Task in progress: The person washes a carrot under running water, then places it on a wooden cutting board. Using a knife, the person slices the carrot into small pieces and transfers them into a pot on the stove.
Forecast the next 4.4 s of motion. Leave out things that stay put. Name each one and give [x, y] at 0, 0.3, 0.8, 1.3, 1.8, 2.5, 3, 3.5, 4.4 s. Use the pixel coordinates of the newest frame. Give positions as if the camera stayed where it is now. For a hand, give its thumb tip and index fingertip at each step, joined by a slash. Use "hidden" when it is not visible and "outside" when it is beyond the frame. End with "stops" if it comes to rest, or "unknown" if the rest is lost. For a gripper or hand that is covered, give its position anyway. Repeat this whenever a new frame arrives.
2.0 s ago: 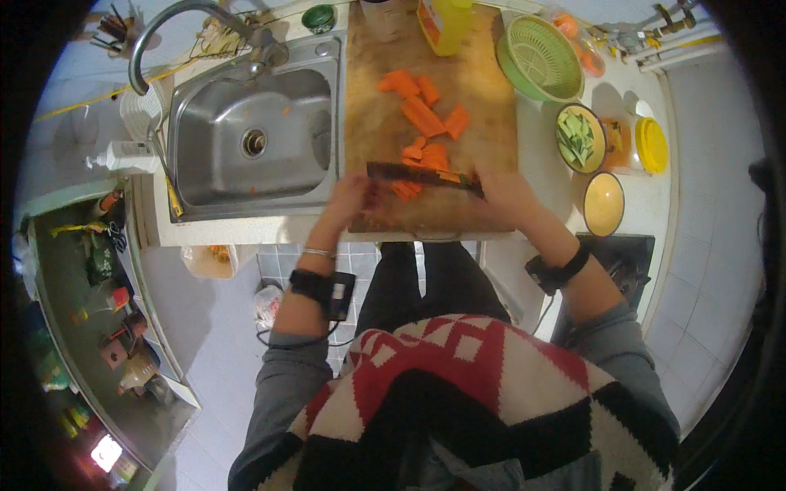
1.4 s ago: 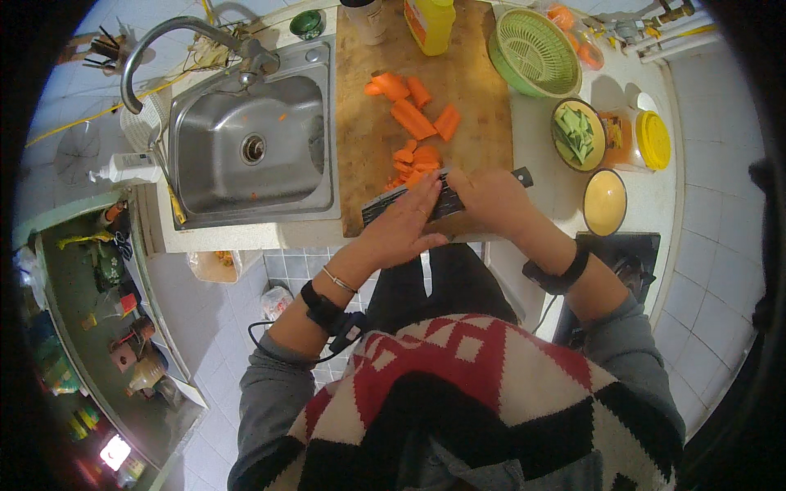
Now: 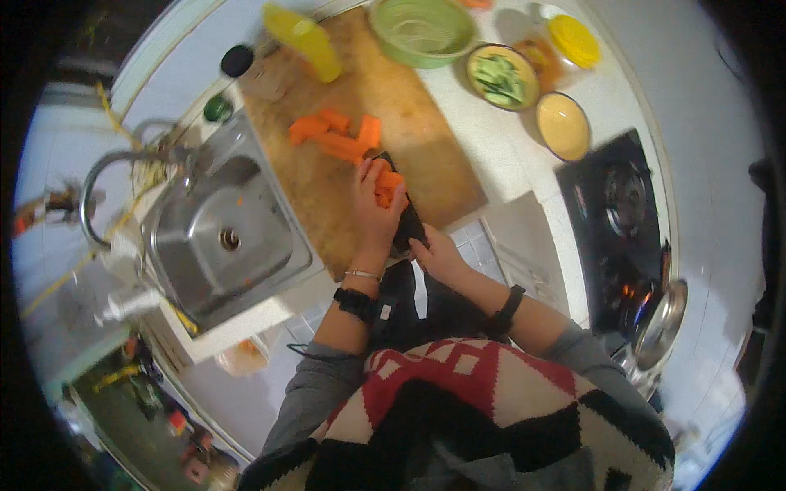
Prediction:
dark steel cleaver: [403, 216] [468, 215] [648, 335] [644, 348] [651, 361] [603, 302] [487, 221] [475, 166] [344, 215]
bunch of carrot slices: [387, 185] [472, 170] [675, 313] [660, 323] [653, 319] [653, 319] [653, 319] [653, 319] hidden
large carrot chunk: [340, 146] [340, 146] [340, 146] [340, 146] [340, 146] [340, 146] [340, 146] [349, 153] [354, 223]
left hand: [400, 186]/[380, 163] [489, 181]/[484, 151] [673, 326]/[685, 303] [653, 327]/[660, 316] [659, 300]/[677, 295] [346, 163]/[320, 136] [308, 191]/[291, 168] [335, 156]/[342, 143] [348, 231]/[357, 230]
right hand: [411, 242]/[413, 239] [466, 246]/[465, 244] [642, 343]/[636, 342] [638, 356]/[633, 356] [639, 376]/[634, 375] [601, 344]/[604, 345] [516, 269]/[518, 264] [515, 208]/[519, 203] [409, 221]/[406, 211]

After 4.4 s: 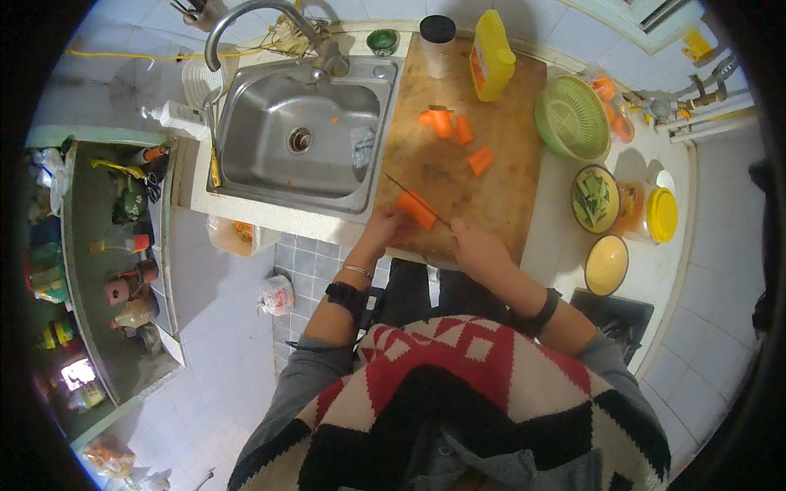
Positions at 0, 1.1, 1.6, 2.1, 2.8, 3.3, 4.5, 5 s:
left hand: [405, 211]/[410, 216] [416, 225]/[419, 215] [425, 232]/[431, 222] stops

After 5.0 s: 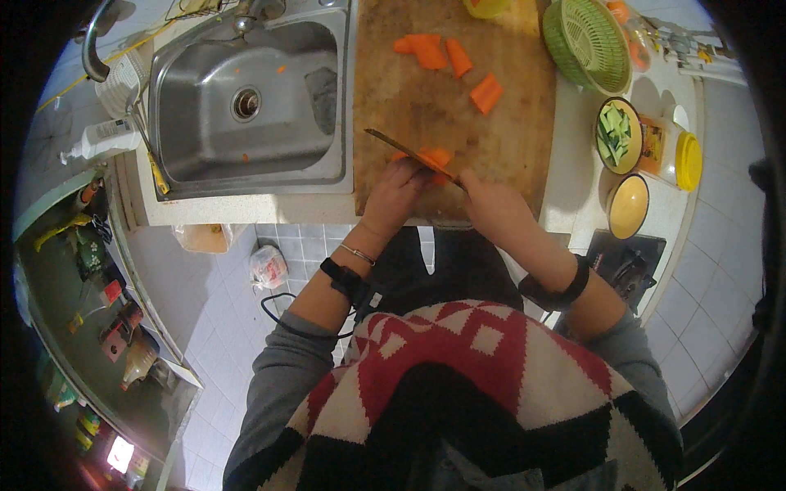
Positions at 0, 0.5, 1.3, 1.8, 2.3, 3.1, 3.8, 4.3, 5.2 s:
dark steel cleaver: [410, 153] [408, 151] [430, 137] [408, 155] [414, 145] [406, 147] [399, 140] stops
left hand: [427, 185]/[431, 172] [427, 186]/[430, 172] [423, 180]/[415, 159] [424, 187]/[428, 176] stops
right hand: [470, 199]/[467, 181] [466, 192]/[462, 172] [477, 180]/[478, 166] [471, 198]/[471, 185] [466, 194]/[466, 179] [461, 196]/[458, 174] [451, 193]/[450, 169] [451, 188]/[447, 164] [446, 184]/[447, 168]

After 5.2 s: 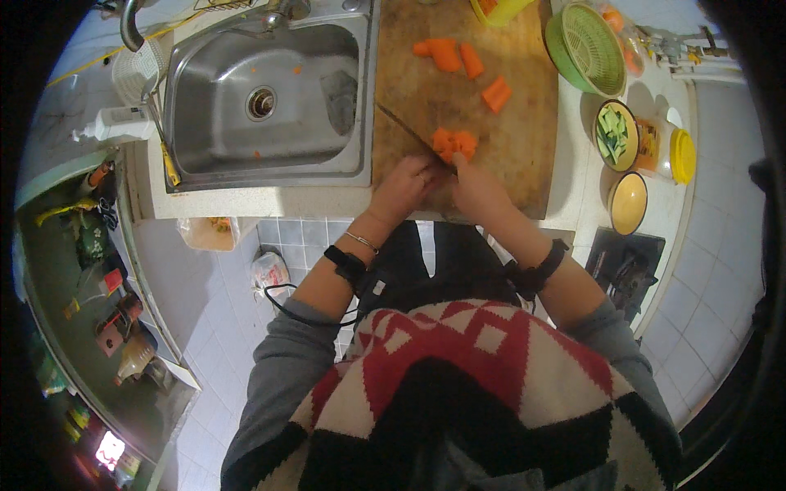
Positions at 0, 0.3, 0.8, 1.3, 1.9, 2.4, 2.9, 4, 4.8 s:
dark steel cleaver: [413, 134] [415, 135] [414, 136] [414, 133] [429, 122] [440, 129] [432, 136] [413, 149] [412, 121]
left hand: [436, 185]/[440, 172] [425, 193]/[434, 176] [425, 190]/[435, 173] [424, 192]/[435, 176] [423, 185]/[422, 159] [416, 173]/[408, 153] [430, 179]/[404, 152] [425, 168]/[426, 173] [428, 164]/[426, 167]
right hand: [458, 181]/[458, 166] [460, 184]/[462, 168] [457, 183]/[460, 169] [456, 183]/[456, 165] [459, 169]/[459, 153] [480, 174]/[479, 154] [472, 182]/[472, 164] [466, 198]/[468, 180] [448, 158]/[448, 142]

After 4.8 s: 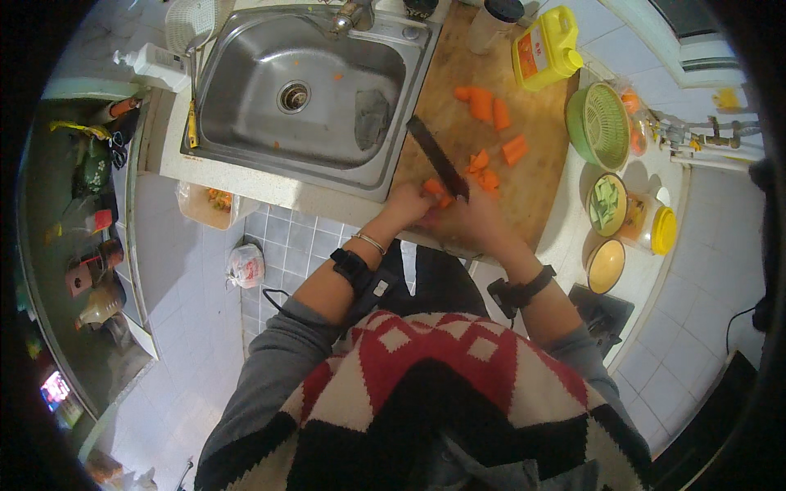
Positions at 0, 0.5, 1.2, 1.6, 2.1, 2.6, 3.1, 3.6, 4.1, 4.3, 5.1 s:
dark steel cleaver: [435, 153] [444, 165] [442, 175] [448, 183] [471, 150] [464, 140] [442, 135] [447, 143] [446, 166] [454, 177] [433, 185]
left hand: [436, 195]/[433, 198] [435, 193]/[427, 195] [433, 203]/[431, 186] [439, 203]/[441, 198] [396, 180]/[392, 156] [106, 294]/[90, 296] [69, 381]/[58, 387] unknown
right hand: [458, 194]/[460, 180] [471, 208]/[471, 190] [471, 219]/[471, 200] [459, 218]/[464, 194] [482, 191]/[484, 176] [451, 172]/[452, 155] [435, 167]/[437, 148] [427, 174]/[431, 153] [441, 195]/[444, 171] [465, 220]/[469, 195] [470, 231]/[472, 221]

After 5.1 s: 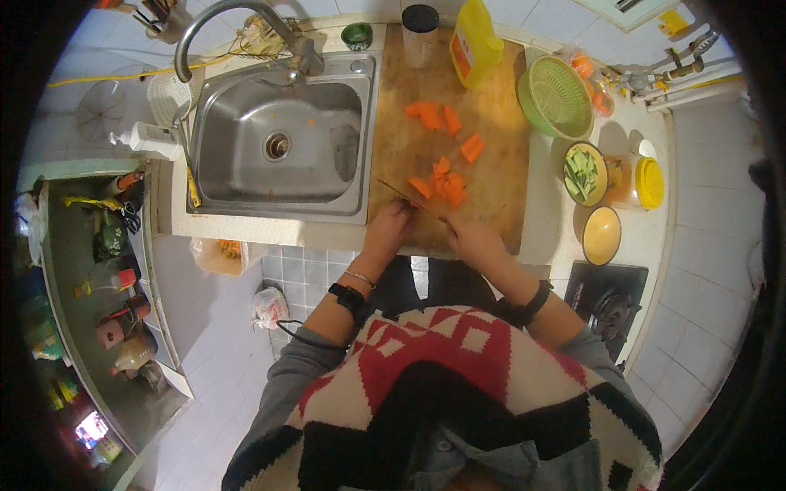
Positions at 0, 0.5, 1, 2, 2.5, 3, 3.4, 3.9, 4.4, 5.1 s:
dark steel cleaver: [408, 199] [393, 196] [394, 198] [386, 192] [389, 196] [390, 191] [383, 194] [384, 194] [393, 189] [390, 190]
right hand: [451, 233]/[451, 223] [440, 231]/[436, 217] [440, 230]/[436, 215] [438, 225]/[432, 207] [437, 227]/[436, 212] [433, 222]/[431, 208] [428, 224]/[427, 209] [431, 228]/[433, 214] [438, 220]/[435, 203] [435, 222]/[434, 205]

